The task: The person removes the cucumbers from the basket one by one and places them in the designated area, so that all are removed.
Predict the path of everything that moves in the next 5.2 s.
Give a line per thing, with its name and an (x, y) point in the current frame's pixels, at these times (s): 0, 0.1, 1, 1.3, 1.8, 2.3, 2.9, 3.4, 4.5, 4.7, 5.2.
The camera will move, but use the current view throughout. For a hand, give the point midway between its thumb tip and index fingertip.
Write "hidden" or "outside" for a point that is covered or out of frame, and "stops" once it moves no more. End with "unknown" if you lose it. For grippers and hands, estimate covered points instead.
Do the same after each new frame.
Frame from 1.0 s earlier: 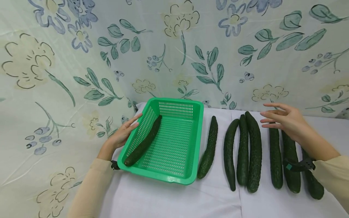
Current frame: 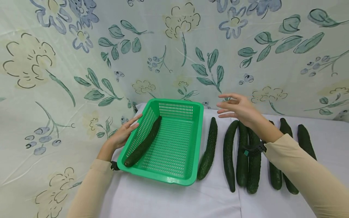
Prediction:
dark green cucumber: (146, 144) (146, 144) (146, 144) (146, 144) (146, 144) (146, 144) (146, 144) (145, 143) (144, 142) (144, 141) (151, 136)
right hand: (221, 100) (217, 100) (183, 105) (173, 109) (161, 119) (156, 125) (152, 130) (151, 132) (150, 128) (150, 127) (156, 121)

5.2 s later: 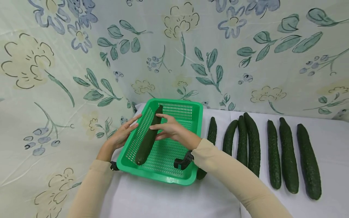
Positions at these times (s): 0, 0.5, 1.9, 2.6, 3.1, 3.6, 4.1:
dark green cucumber: (150, 136) (163, 134) (201, 137) (221, 140) (240, 141) (253, 142) (271, 144)
right hand: (156, 121) (166, 119) (205, 118) (225, 121) (244, 122) (259, 124) (277, 126)

